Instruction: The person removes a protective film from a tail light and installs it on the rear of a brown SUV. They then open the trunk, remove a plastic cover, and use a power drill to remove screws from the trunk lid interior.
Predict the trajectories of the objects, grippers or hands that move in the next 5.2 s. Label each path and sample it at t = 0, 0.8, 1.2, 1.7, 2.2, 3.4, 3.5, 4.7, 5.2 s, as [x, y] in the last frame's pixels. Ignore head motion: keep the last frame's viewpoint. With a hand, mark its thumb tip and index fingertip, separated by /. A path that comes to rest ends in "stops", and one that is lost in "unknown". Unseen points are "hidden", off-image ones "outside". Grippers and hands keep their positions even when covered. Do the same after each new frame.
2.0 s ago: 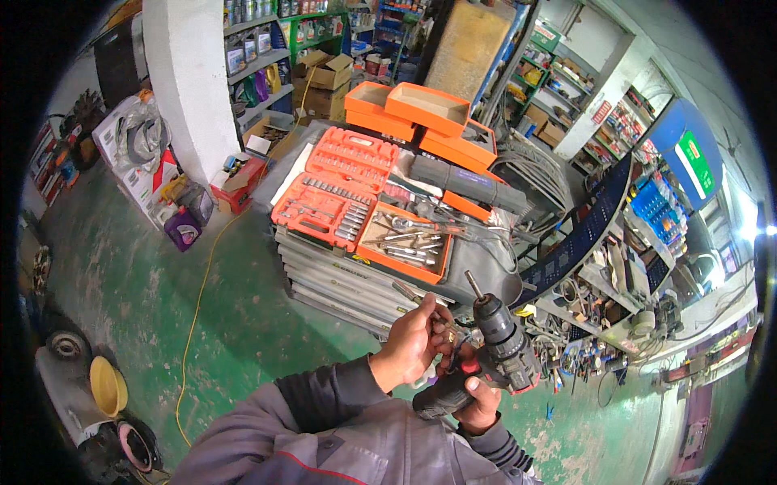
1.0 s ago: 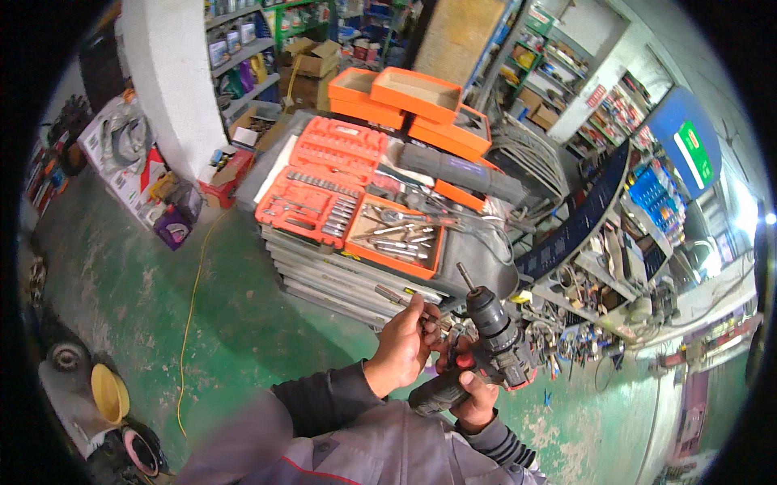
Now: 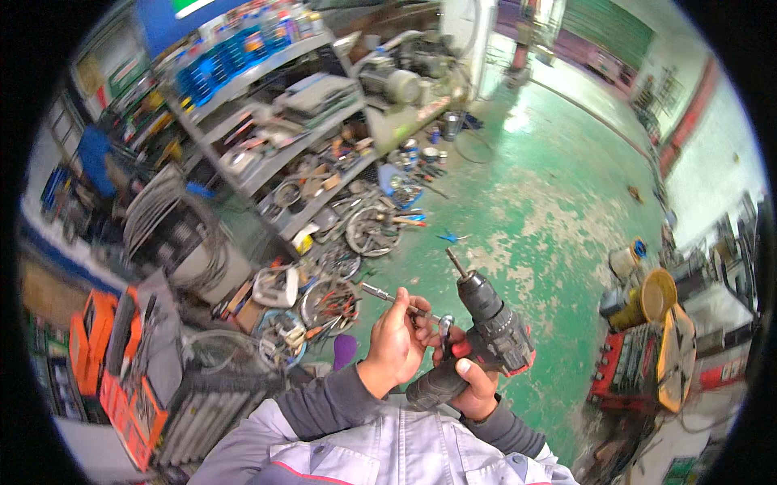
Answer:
black and red cordless drill: [495, 331] [593, 171] [605, 147] [607, 97] [603, 83] [588, 54] [589, 53] [572, 39] [557, 32]
steel extension bar with socket: [401, 304] [537, 147] [535, 121] [542, 88] [552, 69] [560, 50] [561, 48] [557, 33] [550, 29]
small ratchet wrench with red handle: [444, 336] [561, 170] [551, 135] [554, 98] [561, 78] [567, 55] [568, 53] [562, 35] [555, 31]
left hand: [397, 289]/[424, 306] [537, 144]/[548, 152] [533, 118]/[542, 122] [538, 87]/[546, 89] [550, 69]/[556, 71] [560, 50]/[564, 52] [561, 49]/[565, 50] [558, 33]/[560, 34] [550, 29]/[552, 29]
right hand: [459, 365]/[447, 328] [576, 172]/[579, 166] [595, 146]/[597, 146] [600, 97]/[598, 96] [596, 82]/[595, 82] [586, 54]/[583, 54] [586, 53]/[584, 52] [572, 41]/[572, 39] [557, 33]/[557, 33]

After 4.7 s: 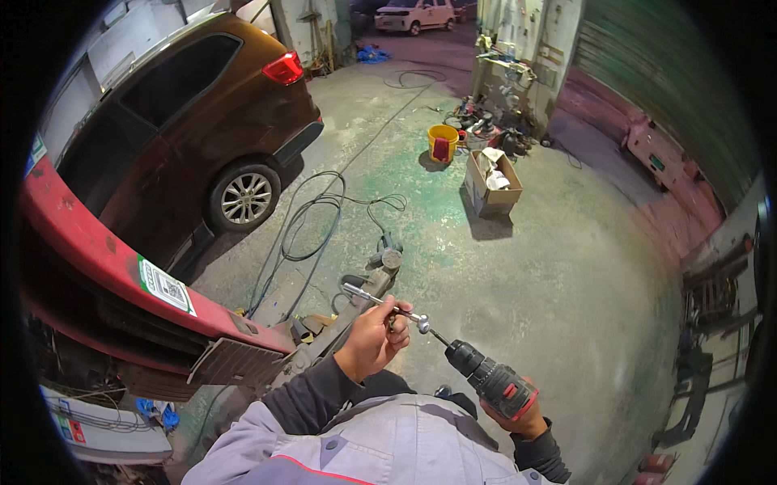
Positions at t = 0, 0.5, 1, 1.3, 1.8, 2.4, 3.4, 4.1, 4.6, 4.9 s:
black and red cordless drill: [493, 381] [481, 188] [438, 94] [425, 65] [399, 52] [369, 42] [306, 43] [270, 66] [270, 76] [269, 73]
steel extension bar with socket: [379, 302] [426, 172] [415, 96] [406, 71] [380, 53] [355, 43] [295, 50] [279, 70] [260, 108] [265, 92]
small ratchet wrench with red handle: [420, 324] [452, 183] [429, 98] [423, 71] hidden hidden [303, 43] [282, 65] [260, 105] [257, 105]
left hand: [388, 297]/[406, 311] [429, 172]/[438, 177] [419, 97]/[425, 98] [410, 70]/[416, 73] [390, 56]/[390, 55] [358, 43]/[362, 44] [300, 46]/[301, 48] [284, 66]/[285, 68] [263, 105]/[266, 106] [264, 91]/[267, 92]
right hand: [478, 404]/[481, 392] [462, 208]/[465, 202] [433, 103]/[432, 97] [423, 72]/[420, 68] [399, 56]/[397, 53] [370, 44]/[366, 42] [306, 46]/[303, 46] [274, 66]/[272, 67] [275, 73]/[274, 75] [273, 70]/[271, 73]

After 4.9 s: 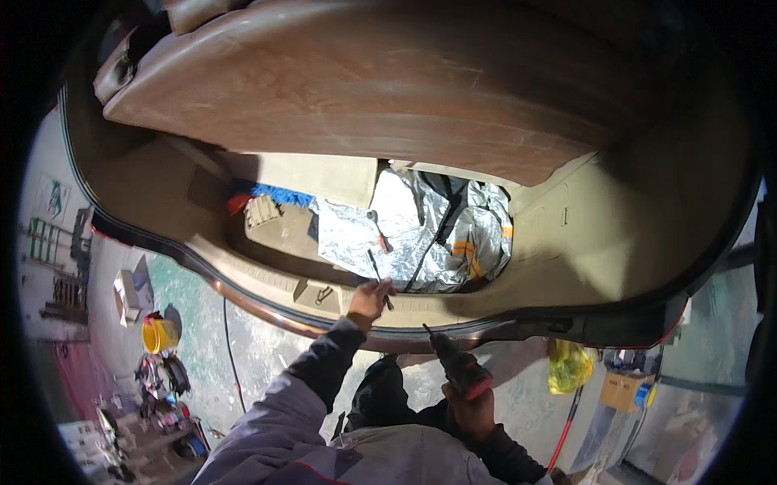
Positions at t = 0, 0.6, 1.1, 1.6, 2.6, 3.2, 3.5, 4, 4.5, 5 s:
black and red cordless drill: [461, 367] [509, 438] outside [614, 465] [654, 396] [644, 442] [635, 471] hidden hidden hidden
steel extension bar with socket: [380, 279] [407, 440] outside outside [653, 442] [630, 481] hidden hidden hidden hidden
left hand: [387, 281]/[390, 291] [392, 429]/[414, 438] outside outside [654, 475]/[656, 460] outside unknown
right hand: [446, 390]/[453, 375] [504, 459]/[503, 454] outside outside/[599, 481] [648, 411]/[653, 405] [648, 410]/[648, 404] [638, 459]/[646, 464] unknown

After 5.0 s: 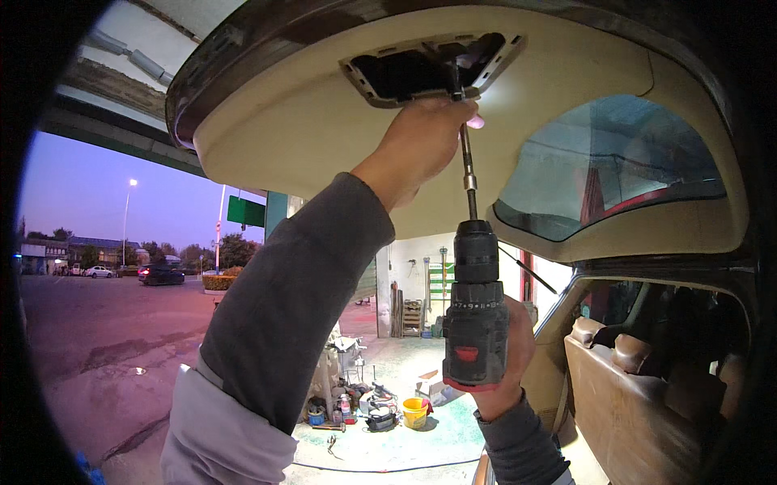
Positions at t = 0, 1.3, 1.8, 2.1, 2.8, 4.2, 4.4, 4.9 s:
black and red cordless drill: [475, 315] [480, 307] [481, 301] [475, 297] [480, 295] outside outside outside
steel extension bar with socket: [464, 131] [468, 126] [468, 123] [466, 122] [467, 117] [366, 435] outside outside
left hand: [470, 106]/[482, 124] [471, 95]/[486, 123] [474, 96]/[488, 124] [470, 96]/[487, 127] [469, 94]/[491, 125] outside outside outside
right hand: [476, 319]/[482, 297] [469, 310]/[487, 292] [474, 309]/[487, 287] [474, 308]/[488, 281] [477, 309]/[491, 285] outside outside outside

